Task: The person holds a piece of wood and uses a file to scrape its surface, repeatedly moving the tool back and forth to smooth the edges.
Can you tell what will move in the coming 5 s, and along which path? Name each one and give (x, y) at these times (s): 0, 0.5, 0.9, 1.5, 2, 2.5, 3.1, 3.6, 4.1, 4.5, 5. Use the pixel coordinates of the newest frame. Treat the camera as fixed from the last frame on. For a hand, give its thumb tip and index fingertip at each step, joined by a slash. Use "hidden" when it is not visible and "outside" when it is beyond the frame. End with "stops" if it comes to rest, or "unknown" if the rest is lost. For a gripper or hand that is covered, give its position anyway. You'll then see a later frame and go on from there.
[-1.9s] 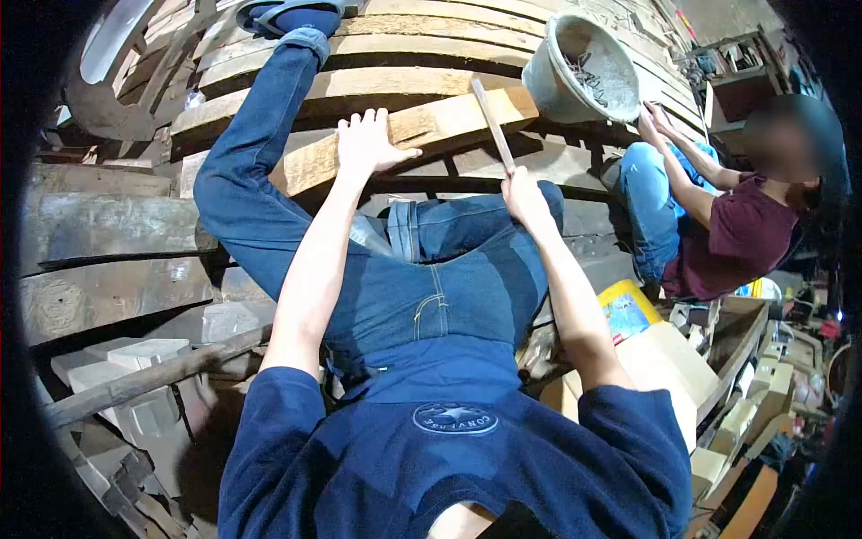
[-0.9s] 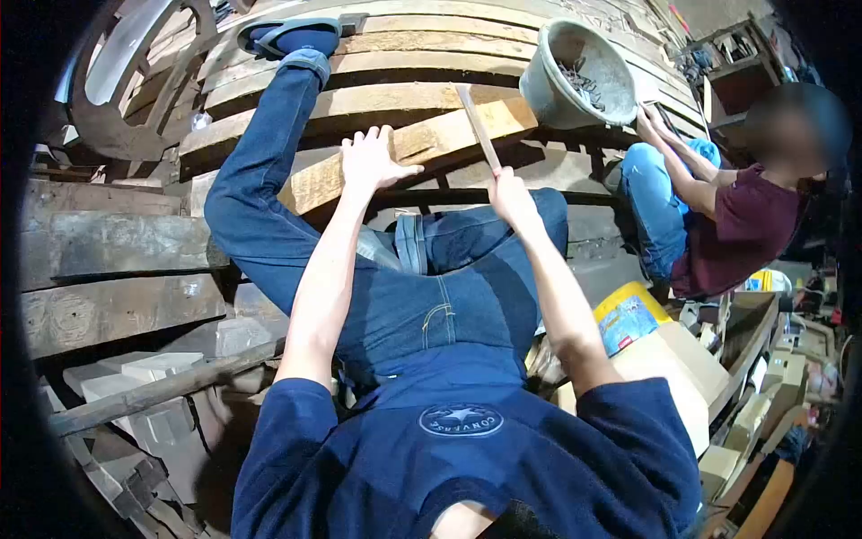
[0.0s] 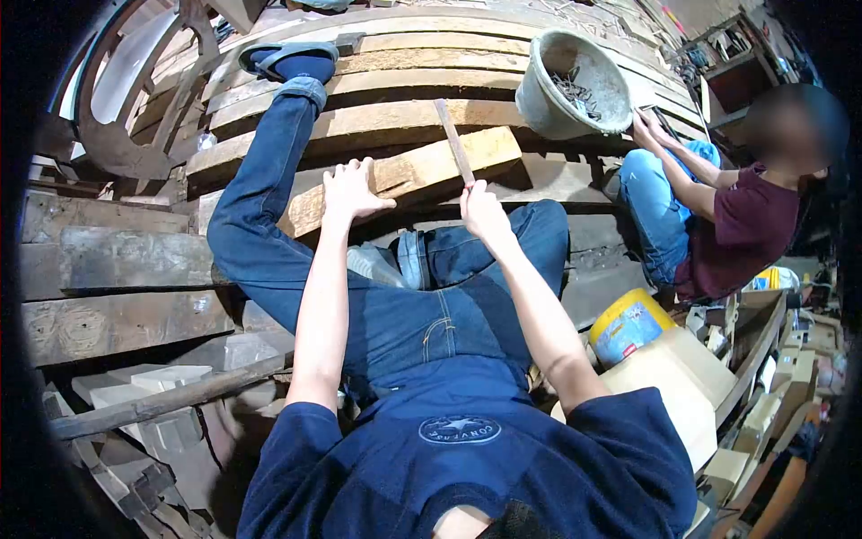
flat metal file with red and black handle: (455, 143) (458, 143) (466, 166) (468, 145) (476, 148) (479, 144) (484, 130) (492, 134) (488, 128) (496, 165) (506, 168)
right hand: (465, 192)/(476, 192) (466, 190)/(478, 191) (479, 217)/(491, 217) (480, 195)/(490, 195) (484, 200)/(494, 199) (486, 193)/(497, 197) (491, 176)/(501, 181) (497, 179)/(505, 182) (493, 172)/(502, 175) (500, 217)/(511, 215) (510, 220)/(521, 218)

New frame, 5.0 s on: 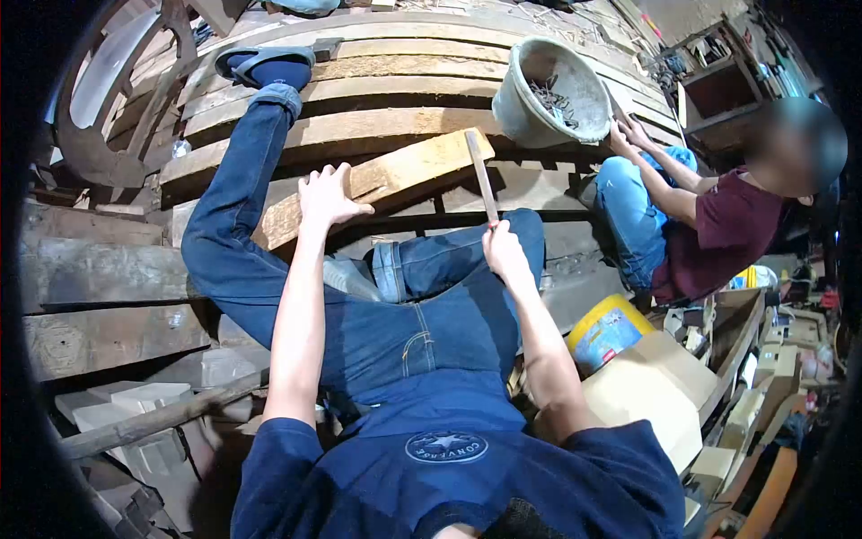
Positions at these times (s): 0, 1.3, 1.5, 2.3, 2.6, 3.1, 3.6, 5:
flat metal file with red and black handle: (482, 178) (481, 132) (486, 152) (485, 155) (479, 143) (478, 131) (477, 128) (474, 182)
right hand: (487, 230)/(497, 228) (489, 173)/(498, 171) (496, 200)/(505, 195) (493, 208)/(501, 204) (488, 190)/(498, 188) (486, 175)/(496, 174) (482, 171)/(491, 171) (481, 237)/(491, 232)

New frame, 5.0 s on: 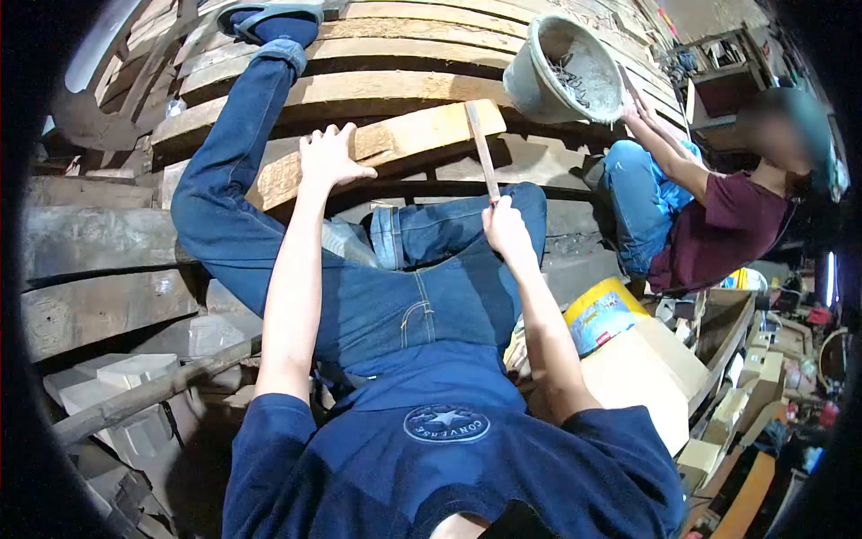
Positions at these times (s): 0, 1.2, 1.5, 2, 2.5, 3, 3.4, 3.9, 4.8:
flat metal file with red and black handle: (482, 151) (488, 113) (487, 139) (491, 137) (500, 120) (485, 123) (475, 101) (469, 104) (447, 124)
right hand: (486, 207)/(496, 203) (482, 156)/(488, 159) (481, 193)/(491, 191) (487, 188)/(494, 189) (490, 164)/(492, 168) (480, 170)/(488, 172) (472, 144)/(479, 150) (464, 153)/(472, 156) (447, 176)/(454, 181)

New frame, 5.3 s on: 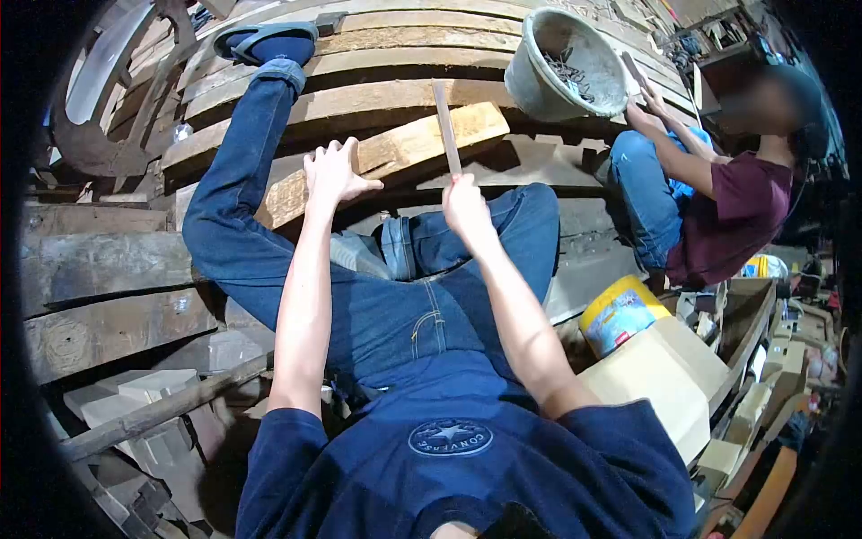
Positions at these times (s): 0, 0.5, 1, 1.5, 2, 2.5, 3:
flat metal file with red and black handle: (447, 131) (436, 129) (442, 123) (463, 137) (500, 131) (528, 166) (540, 177)
left hand: (377, 187)/(354, 143) (376, 186)/(353, 142) (377, 188)/(353, 144) (377, 189)/(351, 145) (380, 188)/(353, 144) (367, 63)/(350, 58) (348, 24)/(318, 11)
right hand: (452, 181)/(461, 187) (444, 181)/(452, 181) (452, 172)/(461, 179) (466, 189)/(474, 192) (496, 185)/(502, 188) (539, 197)/(548, 202) (563, 201)/(570, 194)

